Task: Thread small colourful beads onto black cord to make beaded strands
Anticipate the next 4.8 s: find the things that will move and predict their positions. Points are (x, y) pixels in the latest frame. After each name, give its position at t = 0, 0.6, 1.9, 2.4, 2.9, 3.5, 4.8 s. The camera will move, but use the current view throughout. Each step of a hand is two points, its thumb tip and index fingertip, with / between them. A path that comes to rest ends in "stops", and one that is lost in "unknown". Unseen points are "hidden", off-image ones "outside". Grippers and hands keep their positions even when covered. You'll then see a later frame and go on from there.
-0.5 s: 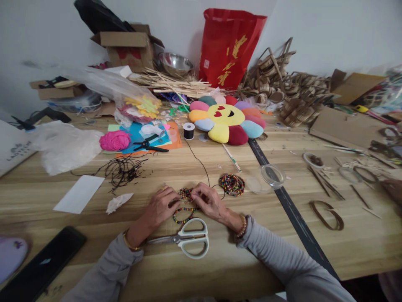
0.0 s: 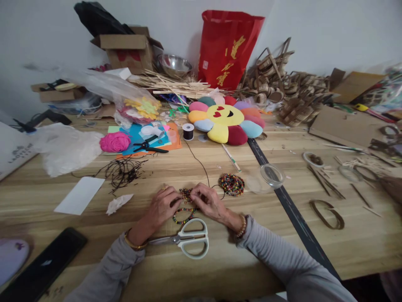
left hand: (181, 198)/(183, 200) (182, 202)/(181, 201) (182, 204)/(184, 202) (184, 206)/(184, 203) (188, 205)/(187, 209) (185, 202)/(184, 205) (182, 198)/(183, 198)
right hand: (192, 196)/(192, 200) (191, 201)/(191, 204) (190, 203)/(191, 207) (188, 206)/(188, 207) (187, 211)/(187, 206) (188, 205)/(189, 206) (189, 199)/(189, 200)

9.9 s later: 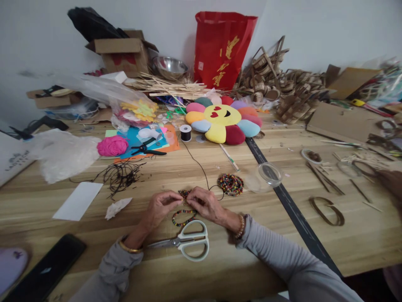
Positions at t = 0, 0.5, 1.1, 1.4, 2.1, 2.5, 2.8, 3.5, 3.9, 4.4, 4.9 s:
left hand: (181, 203)/(182, 201) (182, 203)/(183, 202) (183, 204)/(184, 203) (183, 203)/(184, 203) (184, 205)/(183, 204) (185, 203)/(183, 206) (184, 202)/(183, 205) (180, 195)/(184, 197) (178, 193)/(180, 195) (180, 194)/(182, 196) (182, 194)/(183, 196)
right hand: (188, 202)/(188, 204) (187, 202)/(188, 205) (187, 203)/(188, 205) (187, 203)/(187, 206) (187, 205)/(188, 205) (186, 208)/(186, 205) (186, 205)/(187, 205) (190, 197)/(189, 199) stops

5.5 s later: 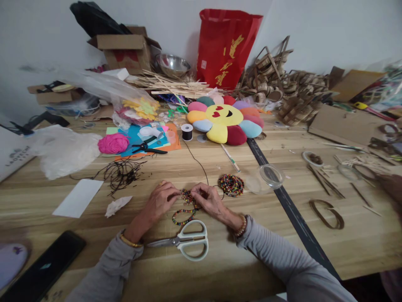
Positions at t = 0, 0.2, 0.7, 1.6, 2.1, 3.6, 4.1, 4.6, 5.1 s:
left hand: (178, 194)/(181, 196) (177, 194)/(180, 196) (176, 192)/(179, 194) (180, 196)/(179, 196) (183, 199)/(183, 199) (185, 201)/(184, 204) (186, 200)/(185, 203) (193, 210)/(192, 212) (190, 208)/(189, 213)
right hand: (191, 193)/(192, 197) (191, 193)/(192, 197) (191, 193)/(192, 197) (191, 196)/(191, 198) (190, 201)/(190, 204) (186, 205)/(186, 201) (188, 205)/(188, 204) (189, 204)/(190, 204) (195, 205)/(194, 204)

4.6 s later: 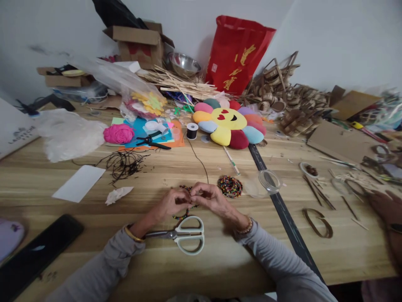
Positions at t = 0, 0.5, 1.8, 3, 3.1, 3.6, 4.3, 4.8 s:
black cord strung with colourful beads: (181, 213) (179, 214) (188, 195) (181, 190) (182, 190) (186, 199) (183, 205) (182, 205)
left hand: (193, 206)/(192, 208) (190, 204)/(189, 208) (164, 181)/(170, 183) (147, 170)/(147, 168) (147, 169)/(148, 168) (177, 187)/(180, 188) (193, 199)/(191, 201) (191, 197)/(188, 200)
right hand: (191, 199)/(192, 199) (195, 201)/(195, 201) (216, 186)/(215, 193) (211, 191)/(211, 196) (211, 191)/(211, 196) (202, 199)/(199, 200) (195, 194)/(195, 196) (191, 196)/(187, 197)

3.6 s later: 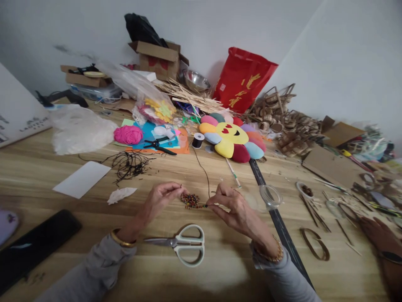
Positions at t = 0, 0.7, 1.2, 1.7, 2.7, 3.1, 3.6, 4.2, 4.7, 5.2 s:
black cord strung with colourful beads: (193, 205) (189, 211) (188, 210) (189, 208) (191, 197) (192, 188) (193, 190) (195, 206) (189, 210) (185, 210)
left hand: (186, 191)/(187, 194) (200, 206)/(196, 208) (198, 203)/(194, 206) (196, 200)/(194, 202) (167, 173)/(169, 172) (162, 170)/(163, 169) (170, 175)/(170, 175) (192, 197)/(196, 198) (197, 204)/(198, 205) (195, 203)/(195, 207)
right hand: (210, 206)/(205, 207) (203, 200)/(202, 203) (198, 202)/(194, 202) (198, 201)/(195, 205) (223, 194)/(224, 200) (230, 193)/(228, 197) (224, 194)/(221, 197) (204, 202)/(203, 205) (197, 203)/(199, 204) (210, 192)/(209, 184)

